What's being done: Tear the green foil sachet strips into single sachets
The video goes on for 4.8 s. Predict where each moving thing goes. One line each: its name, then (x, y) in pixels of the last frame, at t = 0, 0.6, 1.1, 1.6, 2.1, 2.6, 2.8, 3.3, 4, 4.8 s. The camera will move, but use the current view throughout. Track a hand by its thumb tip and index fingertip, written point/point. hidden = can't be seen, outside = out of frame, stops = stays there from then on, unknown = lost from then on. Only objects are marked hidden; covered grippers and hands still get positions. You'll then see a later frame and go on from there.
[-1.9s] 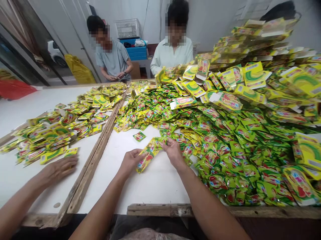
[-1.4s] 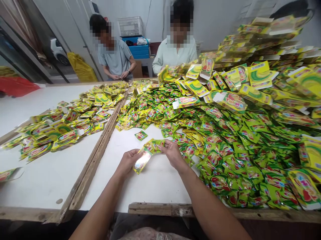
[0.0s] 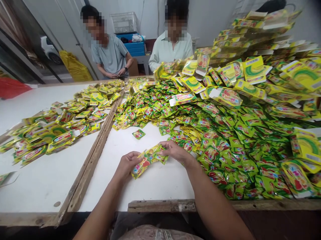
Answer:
yellow printed carton: (140, 166) (144, 165) (144, 164) (143, 160) (143, 163) (82, 166) (48, 168) stops
small bunch of green and yellow sachets: (158, 153) (156, 153) (151, 151) hidden hidden hidden hidden hidden hidden hidden
green foil sachet: (138, 134) (138, 134) (138, 134) (138, 134) (138, 134) (138, 134) (138, 134) (142, 136) (141, 153) (148, 155)
yellow foil sachet: hidden hidden hidden hidden hidden hidden hidden (161, 145) (160, 145) (152, 150)
left hand: (144, 158)/(142, 157) (149, 159)/(145, 155) (147, 157)/(146, 154) (144, 153)/(143, 150) (147, 155)/(148, 151) unknown
right hand: (158, 154)/(156, 152) (154, 151)/(158, 151) (150, 151)/(153, 154) (149, 148)/(148, 151) (147, 153)/(144, 149) (192, 134)/(188, 132) (191, 134)/(187, 133) (165, 140)/(164, 139) (160, 146)/(160, 144) (150, 152)/(155, 148)

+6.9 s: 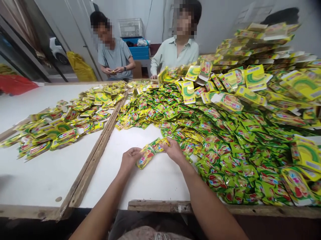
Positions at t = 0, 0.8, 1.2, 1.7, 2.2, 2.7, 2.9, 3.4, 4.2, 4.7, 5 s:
yellow printed carton: (145, 157) (146, 156) (147, 156) (143, 158) (115, 151) (86, 143) (90, 139) (146, 156) (145, 162) (142, 162) (141, 162)
yellow foil sachet: (162, 142) (162, 142) (162, 142) (162, 142) (164, 144) (148, 148) stops
right hand: (159, 143)/(162, 144) (156, 147)/(156, 148) (154, 144)/(155, 147) (146, 153)/(147, 156) (172, 149)/(166, 141) (165, 146)/(160, 139) (167, 140)/(165, 135) (148, 152)/(149, 149) (146, 152)/(148, 150) (145, 157)/(144, 148) (144, 157)/(143, 148)

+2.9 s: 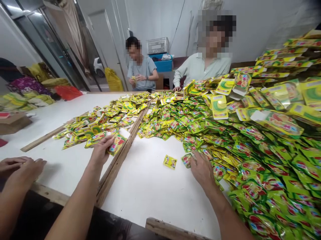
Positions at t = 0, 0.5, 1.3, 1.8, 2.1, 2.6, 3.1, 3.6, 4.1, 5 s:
yellow printed carton: (117, 143) (167, 171) (166, 178) (162, 176) (161, 176) (160, 175) (120, 149) (160, 169) (161, 168) (160, 172)
left hand: (116, 140)/(114, 136) (168, 164)/(166, 158) (168, 174)/(167, 171) (165, 171)/(164, 168) (165, 169)/(163, 166) (163, 168)/(162, 164) (122, 143)/(118, 142) (157, 164)/(156, 159) (159, 175)/(160, 162) (157, 177)/(163, 169)
right hand: (191, 157)/(188, 151) (168, 166)/(170, 163) (168, 166)/(169, 164) (166, 171)/(165, 161) (165, 171)/(163, 161) (165, 168)/(163, 163) (189, 154)/(187, 154) (166, 169)/(168, 161) (168, 170)/(163, 174) (170, 173)/(168, 181)

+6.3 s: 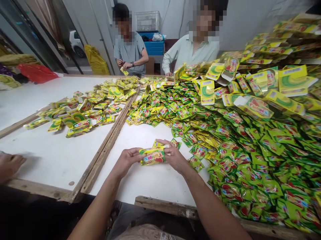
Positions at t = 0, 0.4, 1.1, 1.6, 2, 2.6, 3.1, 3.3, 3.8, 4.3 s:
yellow foil sachet: hidden hidden (165, 151) (162, 154) (164, 146) (161, 150) (159, 152) hidden hidden hidden
yellow printed carton: (152, 157) (151, 157) (143, 154) (148, 167) (145, 166) (146, 166) (150, 162) (150, 160) (149, 162) (145, 163)
left hand: (145, 156)/(147, 152) (143, 158)/(146, 152) (136, 153)/(137, 150) (154, 160)/(152, 156) (152, 158)/(150, 156) (151, 160)/(151, 154) (154, 157)/(153, 151) (154, 156)/(153, 150) (153, 156)/(152, 151) (150, 157)/(149, 153)
right hand: (159, 154)/(155, 159) (159, 156)/(157, 163) (165, 151)/(161, 152) (163, 149)/(161, 152) (162, 148)/(161, 151) (160, 152)/(168, 156) (159, 150)/(160, 150) (158, 149)/(157, 148) (157, 150)/(155, 152) (154, 154)/(157, 148)

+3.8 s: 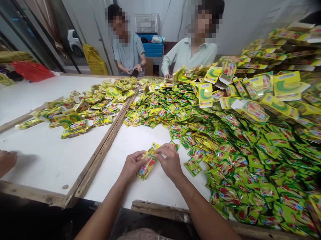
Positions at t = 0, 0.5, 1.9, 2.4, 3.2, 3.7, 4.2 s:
yellow printed carton: (147, 165) (143, 166) (106, 144) (72, 142) stops
yellow foil sachet: (155, 147) (155, 147) (155, 147) (158, 150) (156, 157) (160, 158) (170, 150)
green foil sachet: (174, 145) (174, 145) (173, 146) (169, 148) (159, 152) (162, 155) (166, 150)
left hand: (151, 159)/(149, 154) (148, 159)/(147, 155) (111, 139)/(105, 138) (156, 145)/(152, 137) (157, 149)/(155, 151) (161, 143)/(158, 148) (193, 99)/(204, 87)
right hand: (155, 153)/(153, 155) (152, 156)/(155, 151) (172, 144)/(172, 141) (171, 150)/(168, 148) (158, 153)/(161, 154) (158, 152)/(156, 154) (165, 150)/(163, 150)

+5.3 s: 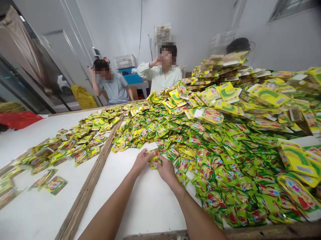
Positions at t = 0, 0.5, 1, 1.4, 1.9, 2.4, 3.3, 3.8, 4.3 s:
yellow foil sachet: (154, 163) (155, 153) hidden hidden hidden hidden hidden hidden hidden
green foil sachet: (157, 159) (162, 152) (155, 163) (153, 166) (150, 166) hidden hidden hidden hidden
yellow printed carton: (152, 154) (146, 169) (145, 179) (143, 179) (143, 179) (141, 180) (144, 179) (97, 191) (40, 205)
left hand: (154, 152)/(152, 153) (146, 166)/(144, 167) (147, 171)/(147, 175) (146, 171)/(147, 173) (143, 170)/(146, 171) (143, 169)/(146, 171) (150, 178)/(149, 176) unknown
right hand: (157, 163)/(154, 158) (158, 154)/(159, 151) (154, 163)/(154, 160) (152, 165)/(152, 165) (150, 164)/(152, 167) (146, 168)/(146, 174) (148, 171)/(145, 168) (164, 161)/(165, 154) (187, 152)/(183, 151)

